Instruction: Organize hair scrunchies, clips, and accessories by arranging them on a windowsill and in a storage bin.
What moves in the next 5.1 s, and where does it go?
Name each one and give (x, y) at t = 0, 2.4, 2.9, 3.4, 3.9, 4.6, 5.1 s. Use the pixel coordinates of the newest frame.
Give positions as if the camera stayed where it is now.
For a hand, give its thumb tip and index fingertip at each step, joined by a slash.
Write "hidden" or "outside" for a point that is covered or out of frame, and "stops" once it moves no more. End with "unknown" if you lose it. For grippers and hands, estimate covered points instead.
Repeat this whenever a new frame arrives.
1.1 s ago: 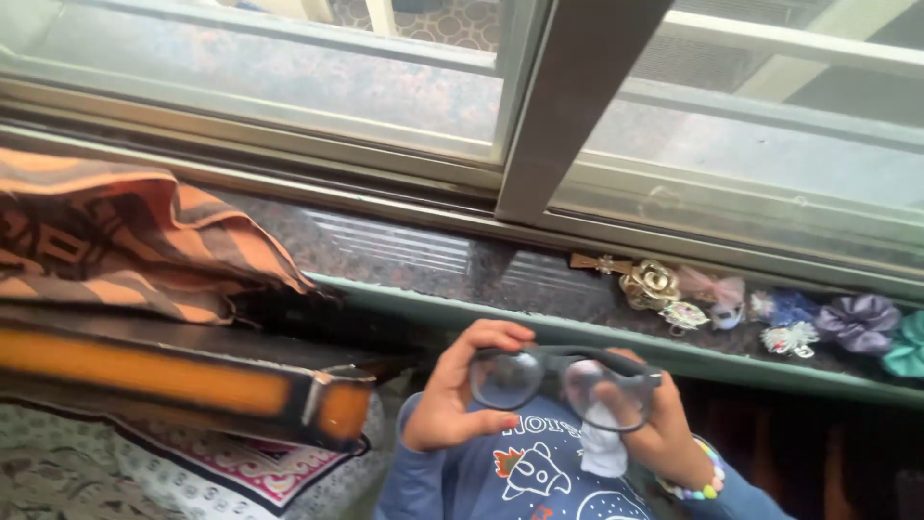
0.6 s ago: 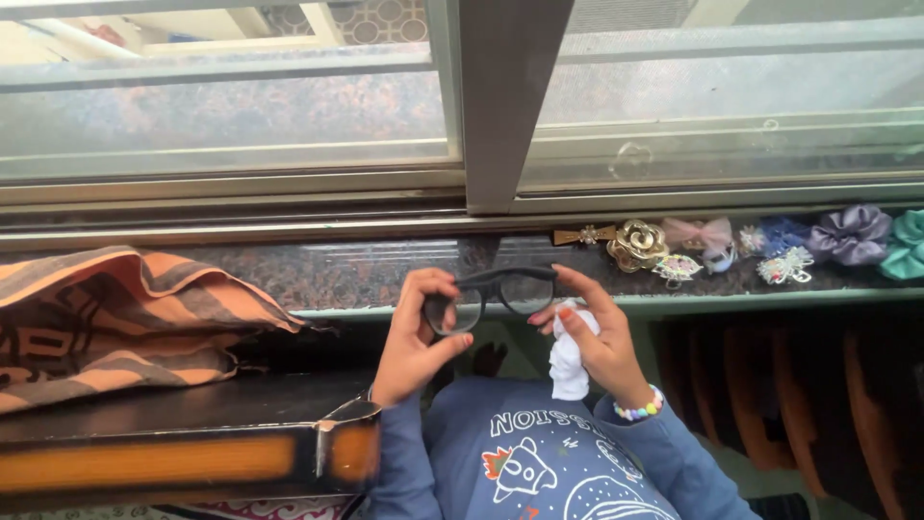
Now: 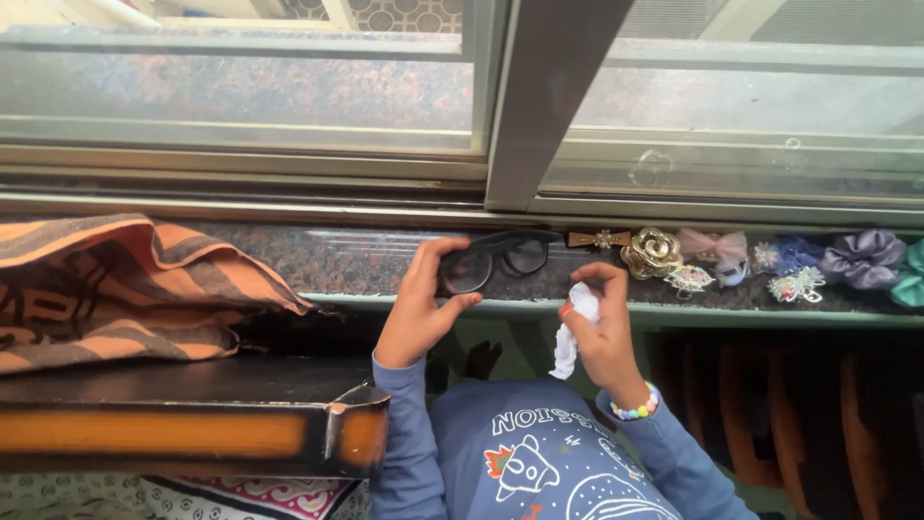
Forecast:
black-framed glasses: (495, 259) (529, 251) stops
small white cloth: (575, 326) hidden outside hidden hidden hidden hidden
blue and yellow packet: hidden outside outside (907, 463) (575, 349) (570, 287) (578, 277)
right hand: (568, 309)/(581, 274) outside outside outside (643, 363)/(641, 329) (604, 322)/(605, 290) (596, 319)/(613, 282)

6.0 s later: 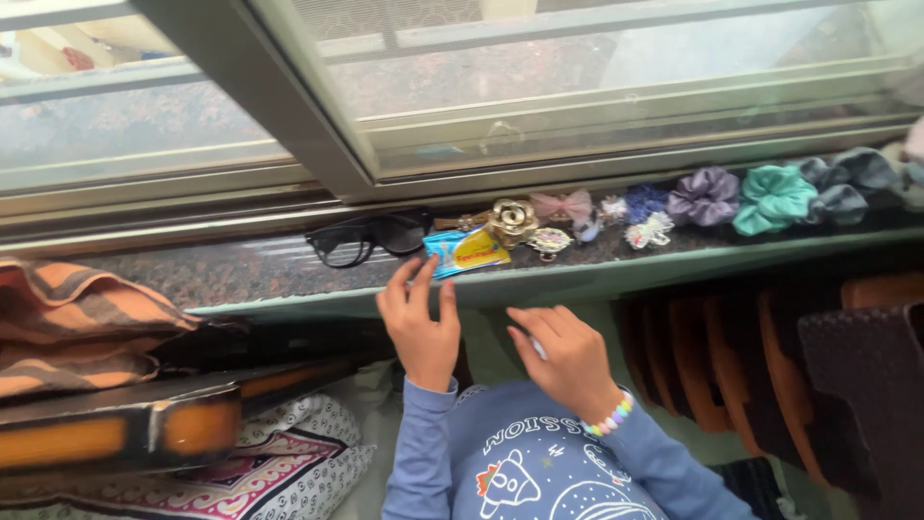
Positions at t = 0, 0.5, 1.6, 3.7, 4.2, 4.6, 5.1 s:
small white cloth: (537, 348) (759, 441) hidden hidden hidden hidden (575, 321)
blue and yellow packet: (466, 251) (485, 240) stops
black flower hair clip with colorful beads: outside outside (923, 377) (430, 346) (341, 332) (380, 256) (522, 296)
left hand: (449, 282)/(436, 258) (487, 291)/(503, 286) (611, 342)/(607, 340) (458, 372)/(416, 354) (365, 356)/(329, 329) (386, 284)/(365, 245) (497, 303)/(503, 296)
right hand: (515, 332)/(511, 311) (712, 426)/(705, 406) outside unknown

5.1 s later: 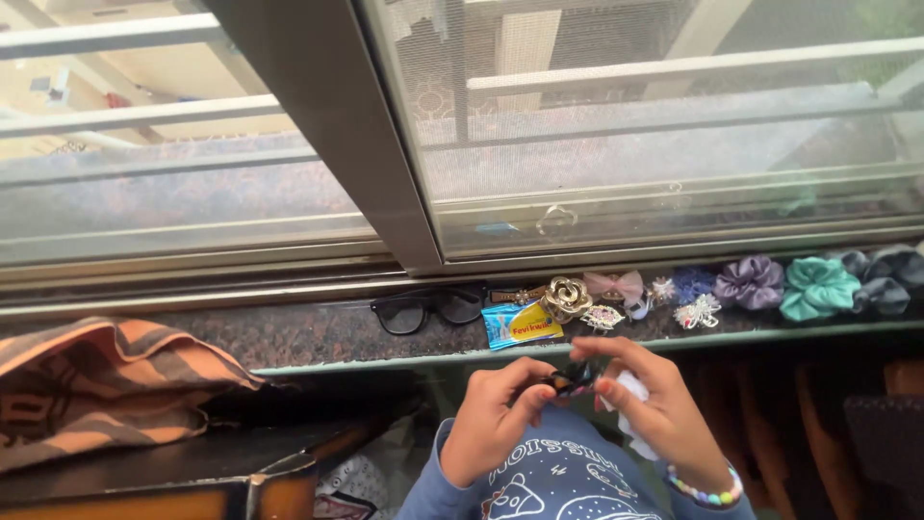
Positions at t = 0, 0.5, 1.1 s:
small white cloth: (631, 409) (630, 444) (639, 403)
black flower hair clip with colorful beads: (573, 378) (589, 389) (571, 427)
left hand: (551, 387)/(554, 378) (567, 390)/(568, 369) (540, 449)/(570, 394)
right hand: (599, 387)/(585, 347) (615, 371)/(589, 383) (589, 437)/(605, 427)

